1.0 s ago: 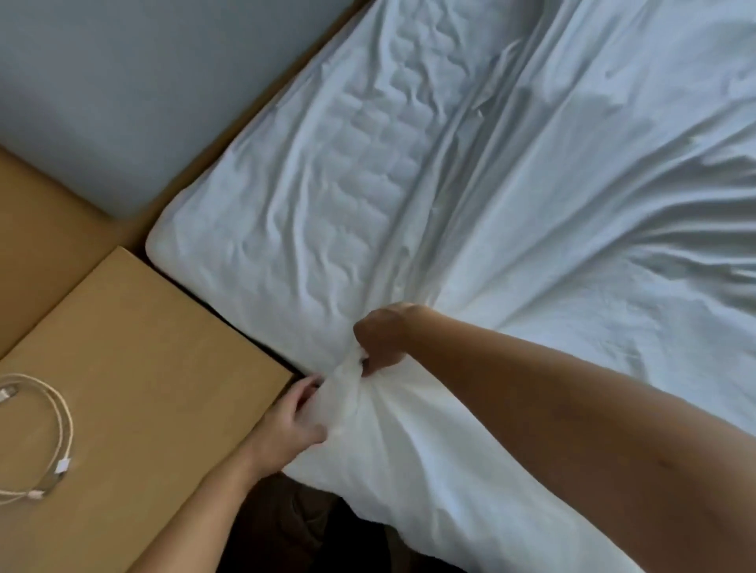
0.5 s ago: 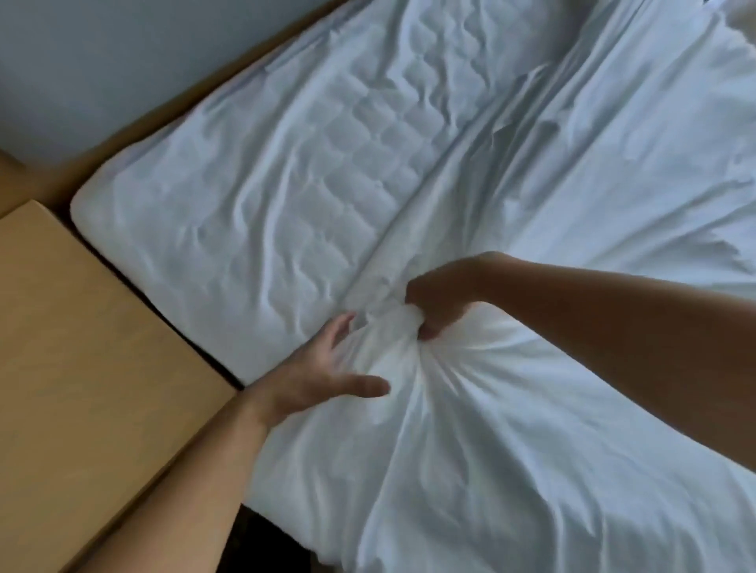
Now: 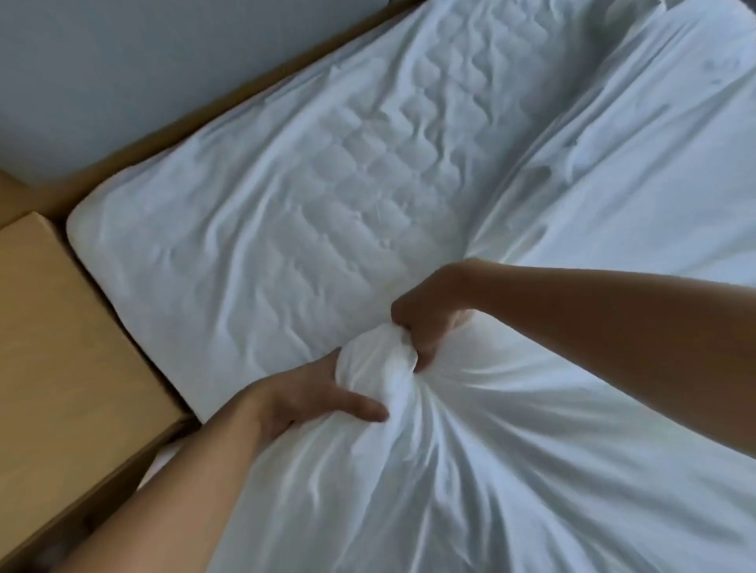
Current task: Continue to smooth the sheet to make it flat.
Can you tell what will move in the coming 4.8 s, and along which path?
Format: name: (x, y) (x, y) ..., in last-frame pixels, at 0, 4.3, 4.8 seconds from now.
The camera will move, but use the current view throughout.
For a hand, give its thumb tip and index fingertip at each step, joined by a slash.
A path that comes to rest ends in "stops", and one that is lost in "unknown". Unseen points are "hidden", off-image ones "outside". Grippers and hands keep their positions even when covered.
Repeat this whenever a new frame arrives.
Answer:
white duvet sheet: (567, 390) outside outside
right hand: (424, 370)/(423, 355) (704, 98)/(718, 94) (719, 99)/(730, 95)

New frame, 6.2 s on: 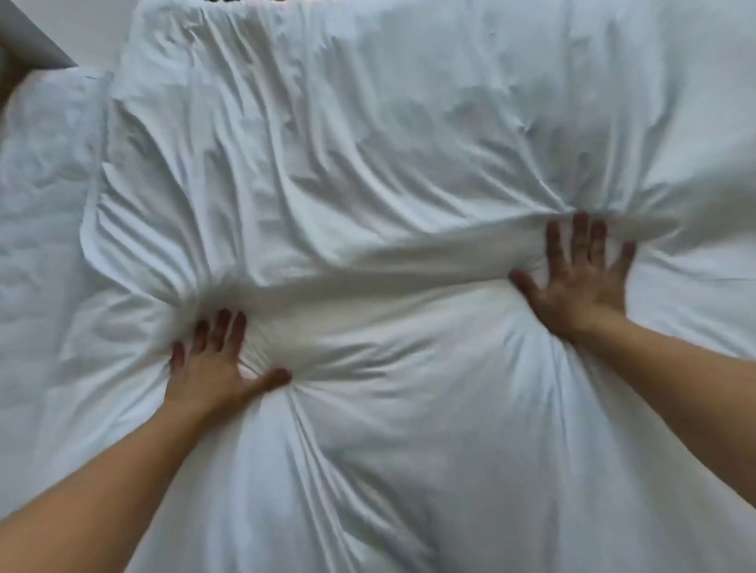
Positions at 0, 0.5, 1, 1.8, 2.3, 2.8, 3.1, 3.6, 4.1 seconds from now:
white duvet sheet: (437, 319) (538, 395) outside outside outside outside outside outside outside
left hand: (282, 364)/(233, 310) (571, 472)/(524, 404) outside/(643, 571) outside outside outside outside outside outside
right hand: (516, 271)/(558, 228) (497, 392)/(497, 338) outside outside outside outside outside outside outside

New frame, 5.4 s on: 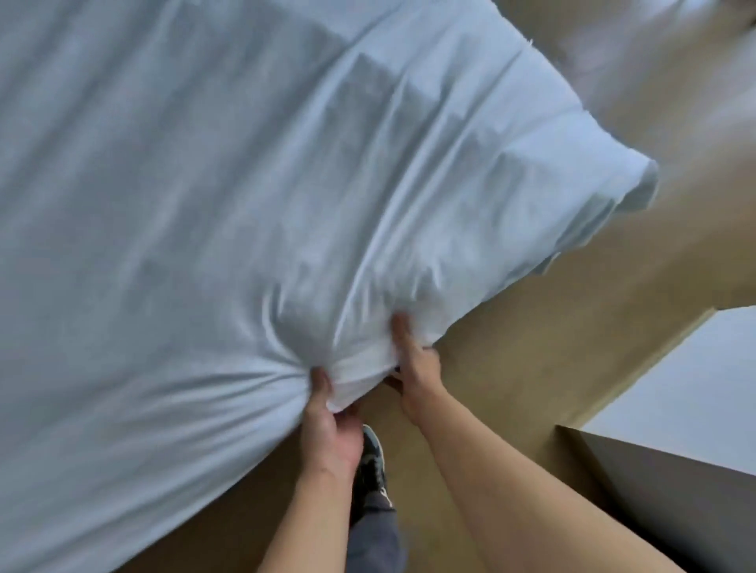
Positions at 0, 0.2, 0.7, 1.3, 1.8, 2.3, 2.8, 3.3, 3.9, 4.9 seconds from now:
white duvet sheet: (201, 201) (278, 171) (364, 130) (429, 31) outside outside outside outside outside outside
left hand: (327, 364)/(345, 355) (398, 322)/(403, 321) (586, 265)/(592, 276) (633, 183)/(626, 181) (548, 69)/(531, 72) (520, 61)/(512, 72) (457, 1)/(443, 2) outside outside outside
right hand: (395, 307)/(394, 323) (482, 243)/(476, 269) (576, 210)/(564, 231) (592, 173)/(607, 191) (513, 104)/(511, 135) (488, 49)/(481, 91) outside/(430, 21) outside outside outside

